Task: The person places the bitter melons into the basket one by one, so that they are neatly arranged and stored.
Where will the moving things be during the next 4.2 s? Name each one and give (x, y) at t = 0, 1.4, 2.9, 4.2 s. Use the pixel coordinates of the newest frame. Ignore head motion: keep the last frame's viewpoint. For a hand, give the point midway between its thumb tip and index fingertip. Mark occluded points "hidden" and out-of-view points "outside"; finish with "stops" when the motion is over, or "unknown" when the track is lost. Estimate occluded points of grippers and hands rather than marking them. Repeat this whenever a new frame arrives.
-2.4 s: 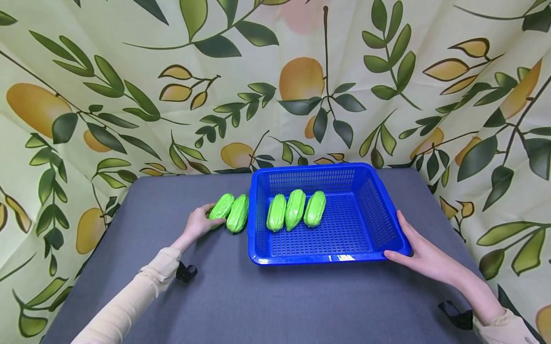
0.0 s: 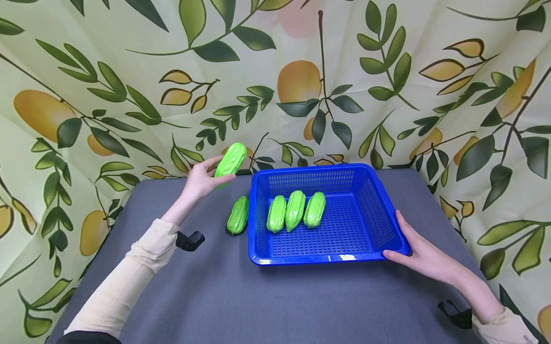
green bitter melon: (229, 163) (300, 147) (343, 197) (343, 207)
left hand: (230, 166) (302, 150) (347, 200) (347, 212)

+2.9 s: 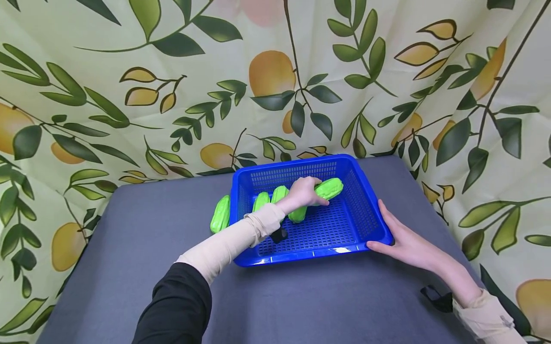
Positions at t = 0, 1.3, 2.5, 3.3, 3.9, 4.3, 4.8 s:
green bitter melon: (325, 190) (326, 200) (316, 202) stops
left hand: (330, 194) (330, 206) (333, 192) (324, 181) (294, 170) (264, 164) (241, 162)

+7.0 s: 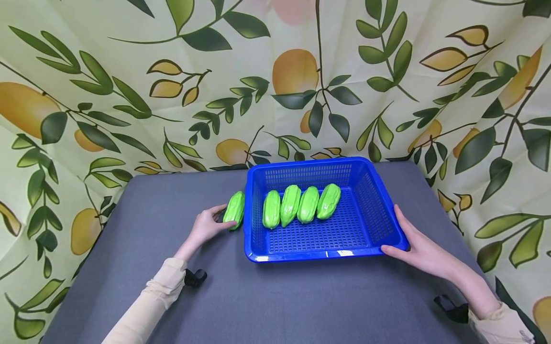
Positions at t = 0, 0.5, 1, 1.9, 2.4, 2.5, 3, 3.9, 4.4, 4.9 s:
green bitter melon: (234, 210) (236, 209) (234, 210) (219, 180) (232, 166) (236, 164) (258, 153) (320, 154) (344, 170) (347, 184)
left hand: (232, 214) (236, 213) (232, 214) (216, 188) (229, 174) (233, 171) (253, 160) (316, 160) (340, 174) (346, 187)

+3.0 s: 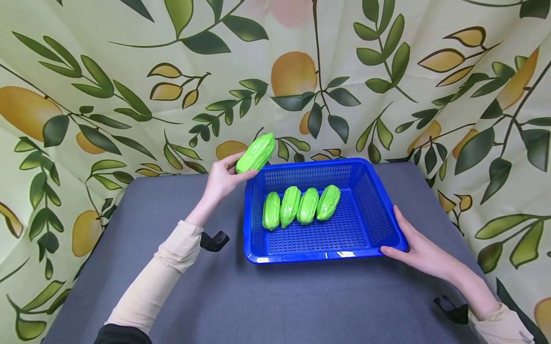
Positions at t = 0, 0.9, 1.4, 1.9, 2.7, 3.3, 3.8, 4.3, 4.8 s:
green bitter melon: (256, 155) (316, 155) (340, 172) (344, 185) (345, 190) (347, 195) (355, 206) stops
left hand: (253, 161) (315, 161) (340, 175) (345, 188) (346, 193) (349, 198) (353, 205) (354, 201) (344, 190)

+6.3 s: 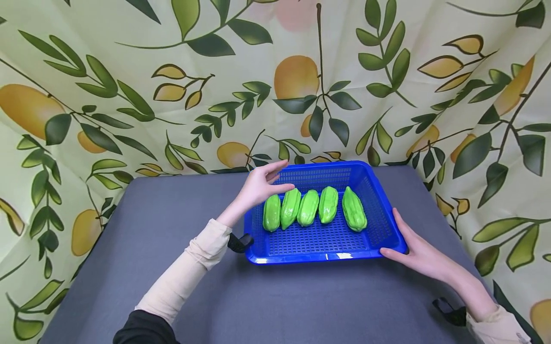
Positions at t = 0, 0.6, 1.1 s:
left hand: (293, 173) (265, 171) unknown

